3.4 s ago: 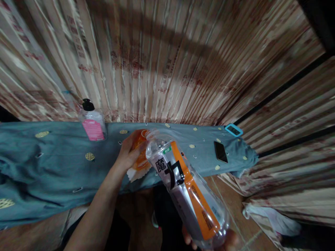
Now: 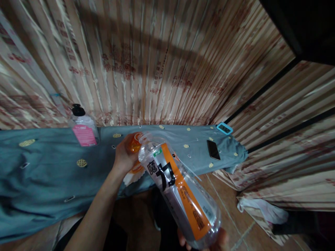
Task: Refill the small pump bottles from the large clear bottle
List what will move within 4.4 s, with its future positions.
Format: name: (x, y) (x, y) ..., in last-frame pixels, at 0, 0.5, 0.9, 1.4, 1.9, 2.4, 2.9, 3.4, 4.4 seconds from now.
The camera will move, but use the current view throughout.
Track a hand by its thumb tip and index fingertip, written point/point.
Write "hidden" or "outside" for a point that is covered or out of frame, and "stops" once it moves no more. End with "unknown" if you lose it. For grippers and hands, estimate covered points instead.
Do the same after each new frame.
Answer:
right hand: (227, 242)/(185, 221) (229, 238)/(185, 224) (225, 235)/(182, 222) (226, 234)/(182, 221) (232, 234)/(186, 224) (234, 237)/(187, 221) (234, 238)/(188, 221) (237, 241)/(189, 220) (237, 240)/(189, 223)

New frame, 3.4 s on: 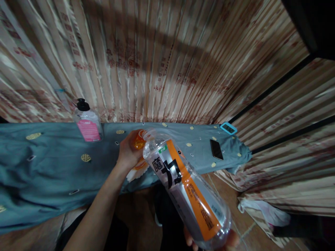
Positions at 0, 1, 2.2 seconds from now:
right hand: (240, 241)/(191, 218) (240, 240)/(191, 221) (248, 248)/(194, 218)

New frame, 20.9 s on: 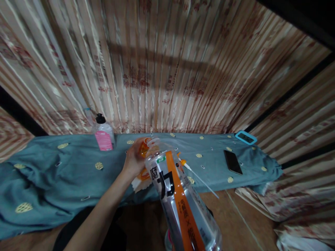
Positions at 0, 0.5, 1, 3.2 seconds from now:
large clear bottle with orange and silver label: hidden hidden (180, 203) (175, 194)
left hand: (154, 151)/(150, 143) (152, 151)/(151, 142) (153, 152)/(153, 142) (141, 139)/(150, 137)

